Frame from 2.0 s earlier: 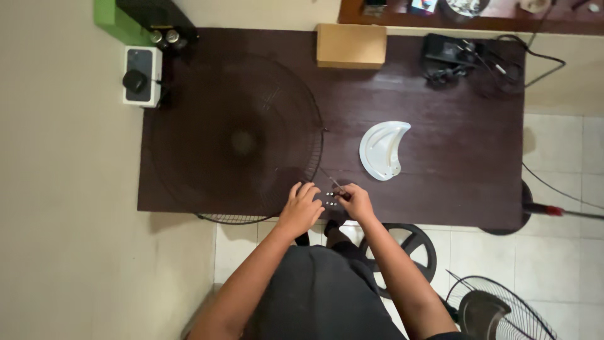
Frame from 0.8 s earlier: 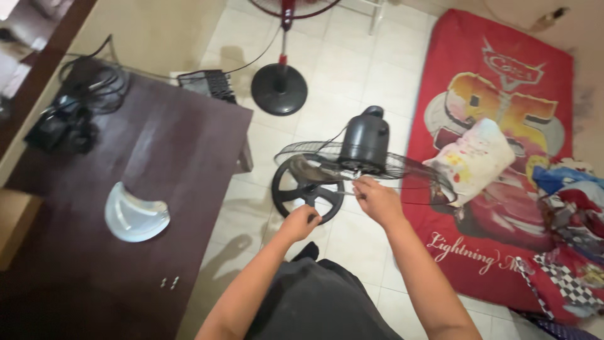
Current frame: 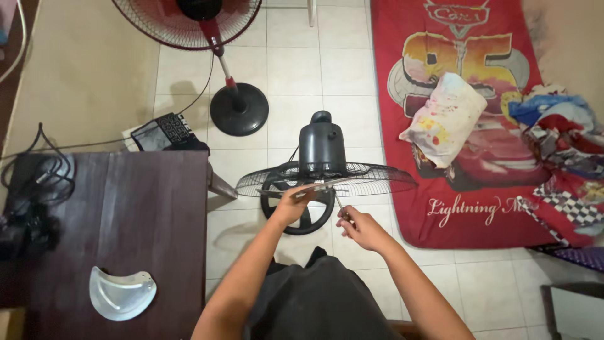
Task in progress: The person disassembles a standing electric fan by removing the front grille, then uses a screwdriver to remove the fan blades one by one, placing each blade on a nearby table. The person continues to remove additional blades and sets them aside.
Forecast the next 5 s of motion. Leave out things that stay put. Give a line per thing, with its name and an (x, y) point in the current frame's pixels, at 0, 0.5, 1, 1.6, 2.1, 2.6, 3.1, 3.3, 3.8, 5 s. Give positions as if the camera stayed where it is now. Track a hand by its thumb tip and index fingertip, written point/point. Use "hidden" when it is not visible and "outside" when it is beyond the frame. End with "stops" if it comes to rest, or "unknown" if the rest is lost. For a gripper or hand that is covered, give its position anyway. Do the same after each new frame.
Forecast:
screwdriver with amber handle: (343, 209) (342, 218) (344, 217) (346, 223) (341, 209) (331, 215) (323, 214) stops
crescent-shaped metal fan blade: (310, 188) (313, 187) (315, 188) (315, 188) (315, 187) (311, 182) (303, 180) stops
left hand: (313, 197)/(317, 187) (319, 193)/(329, 185) (319, 195)/(332, 186) (319, 196)/(331, 185) (321, 194)/(330, 186) (309, 191)/(310, 183) (309, 190)/(304, 177) stops
right hand: (341, 222)/(340, 217) (338, 222)/(337, 201) (340, 221)/(340, 200) (348, 214)/(340, 202) (339, 212)/(340, 221) (336, 215)/(325, 219) (325, 215)/(320, 220) (326, 217)/(315, 222) (322, 214)/(319, 220) (323, 218)/(324, 222)

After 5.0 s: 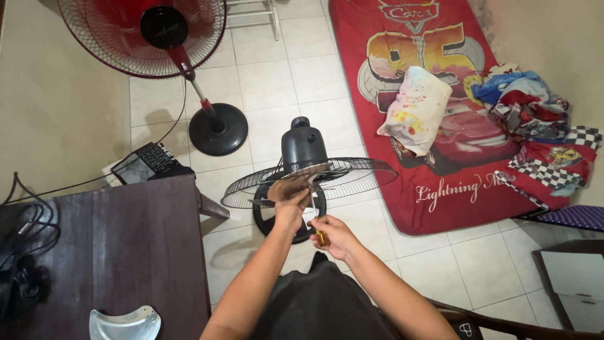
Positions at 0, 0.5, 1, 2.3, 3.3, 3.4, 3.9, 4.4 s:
screwdriver with amber handle: (316, 219) (317, 219) (316, 219) (322, 215) (301, 214) (292, 219) (241, 250) (211, 307)
crescent-shaped metal fan blade: (293, 184) (295, 185) (294, 186) (292, 188) (283, 218) (274, 225) (214, 278) outside
left hand: (305, 193)/(294, 181) (305, 192)/(298, 182) (306, 193)/(298, 182) (305, 195)/(304, 187) (270, 233)/(270, 224) (259, 243)/(258, 232) (218, 315)/(222, 310) outside
right hand: (316, 221)/(318, 225) (318, 219)/(317, 225) (318, 220)/(316, 224) (313, 220)/(319, 225) (292, 215)/(285, 213) (282, 221)/(276, 219) (233, 263)/(234, 262) (208, 328)/(206, 323)

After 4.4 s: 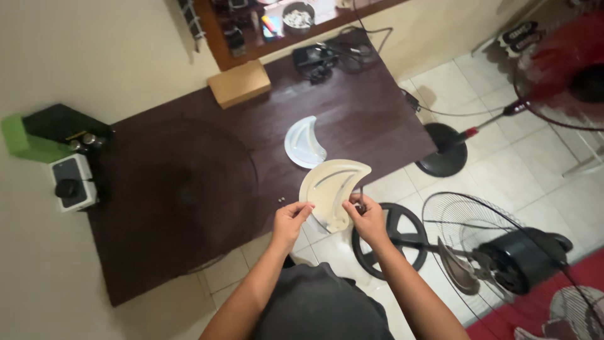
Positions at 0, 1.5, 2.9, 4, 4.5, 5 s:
screwdriver with amber handle: (361, 202) (345, 132) (283, 172) (287, 185) (327, 187) (453, 258)
crescent-shaped metal fan blade: (330, 193) (319, 137) (308, 133) stops
left hand: (311, 208)/(314, 207) (306, 155)/(305, 154) (274, 178)/(273, 174) (274, 204)/(271, 199) (304, 198)/(304, 193) (390, 250)/(393, 246)
right hand: (346, 204)/(346, 201) (335, 140)/(337, 139) (280, 175)/(273, 170) (289, 190)/(291, 186) (320, 187)/(323, 184) (449, 253)/(451, 248)

